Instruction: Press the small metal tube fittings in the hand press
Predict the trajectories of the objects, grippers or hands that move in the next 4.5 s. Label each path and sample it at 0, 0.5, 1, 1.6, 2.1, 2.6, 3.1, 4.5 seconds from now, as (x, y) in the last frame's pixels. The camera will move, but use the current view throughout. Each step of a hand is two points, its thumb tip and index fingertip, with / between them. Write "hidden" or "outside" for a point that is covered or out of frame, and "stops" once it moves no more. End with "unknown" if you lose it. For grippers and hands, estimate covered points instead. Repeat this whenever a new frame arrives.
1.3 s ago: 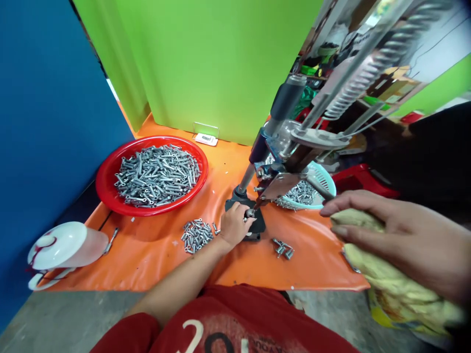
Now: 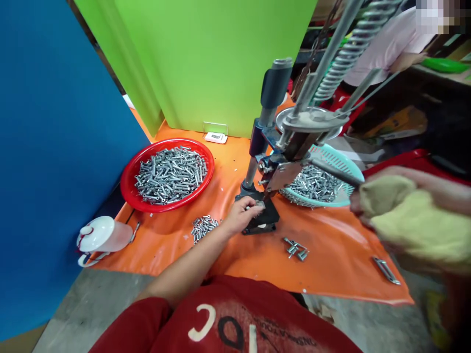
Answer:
press lever wrapped in yellow cloth: (328, 156) (401, 34) stops
small metal tube fitting: hidden (229, 225) (247, 221) (248, 220) (256, 208) stops
left hand: (260, 207)/(255, 211) (236, 227)/(235, 230) (260, 228)/(257, 217) (265, 229)/(259, 218) (259, 213)/(259, 202) (260, 210)/(260, 204) (259, 212)/(259, 203) (262, 208)/(262, 205)

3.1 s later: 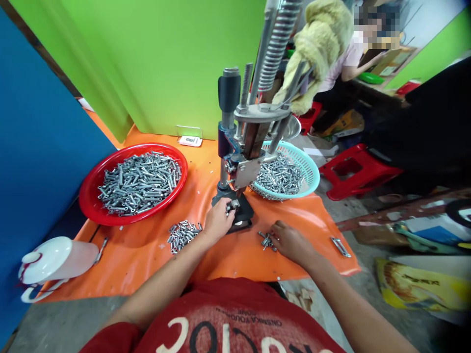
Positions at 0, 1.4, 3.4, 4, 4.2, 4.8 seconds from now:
press lever wrapped in yellow cloth: (318, 51) (318, 51) (260, 205) (368, 149) (313, 58) (314, 56)
left hand: (233, 210)/(233, 202) (236, 206)/(236, 203) (239, 209)/(235, 203) (241, 204)/(237, 210) (219, 211)/(216, 214) (212, 221)/(206, 223)
right hand: (272, 234)/(269, 235) (237, 201)/(239, 201) (262, 206)/(259, 199) (350, 122)/(306, 152) (311, 97)/(288, 107) (254, 207)/(252, 205)

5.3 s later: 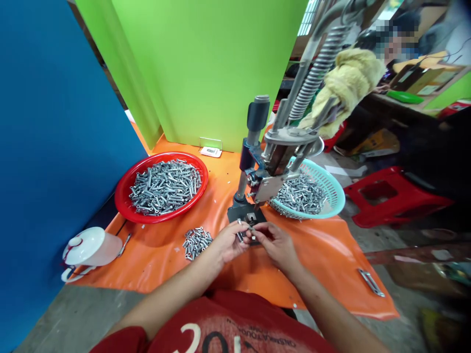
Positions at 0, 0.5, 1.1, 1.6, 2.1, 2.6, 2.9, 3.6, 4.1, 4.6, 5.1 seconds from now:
press lever wrapped in yellow cloth: (346, 86) (346, 86) (346, 86) (346, 86) (346, 86) (346, 86) (346, 86) (346, 86) (345, 88) (348, 167) (350, 258)
small metal tube fitting: (244, 233) (245, 225) (246, 218) stops
left hand: (249, 228)/(246, 227) (256, 228)/(250, 227) (249, 222)/(249, 214) (252, 221)/(251, 213) (254, 219)/(252, 216) (254, 218)/(253, 216) (255, 217)/(253, 217) (254, 218)/(254, 215) (254, 217)/(255, 218) (254, 217)/(255, 217) (252, 221)/(250, 215)
right hand: (255, 232)/(253, 230) (258, 225)/(256, 224) (255, 219)/(251, 219) (278, 250)/(282, 253) (276, 252)/(278, 253) (265, 223)/(266, 221) (256, 215)/(260, 213) (253, 215)/(256, 214) (353, 111)/(339, 108) unknown

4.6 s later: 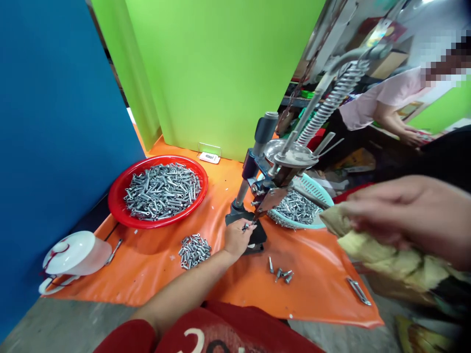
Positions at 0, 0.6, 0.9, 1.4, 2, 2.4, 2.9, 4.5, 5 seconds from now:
press lever wrapped in yellow cloth: (350, 183) (353, 268) (316, 256) (281, 229) (285, 234) (290, 240) (372, 157) (341, 117) (342, 115)
small metal tube fitting: (247, 227) (248, 227) (248, 227) (247, 230) (246, 230) (247, 227) (244, 237) hidden hidden
left hand: (253, 225)/(254, 225) (251, 229)/(249, 222) (251, 228)/(248, 222) (251, 229)/(248, 224) (248, 228)/(248, 224) (254, 228)/(252, 224) (251, 224)/(252, 228) (212, 247)/(217, 246) (234, 241)/(229, 243)

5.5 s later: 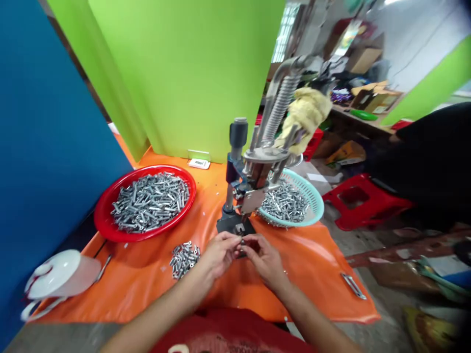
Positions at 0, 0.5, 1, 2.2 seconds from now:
small metal tube fitting: (241, 243) (242, 242) (237, 231) (237, 235)
left hand: (241, 239)/(235, 242) (247, 243)/(241, 240) (237, 237)/(241, 226) (244, 239)/(241, 229)
right hand: (244, 249)/(243, 242) (247, 241)/(245, 239) (243, 232)/(239, 230) (251, 235)/(253, 232)

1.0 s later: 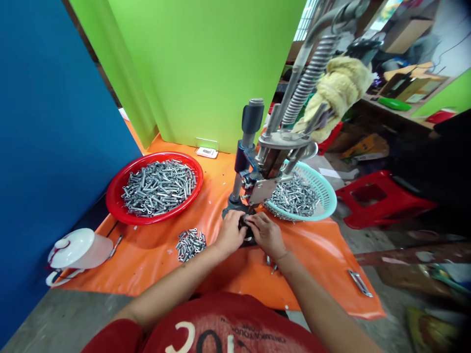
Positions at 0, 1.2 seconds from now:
right hand: (249, 222)/(245, 220) (258, 225)/(260, 223)

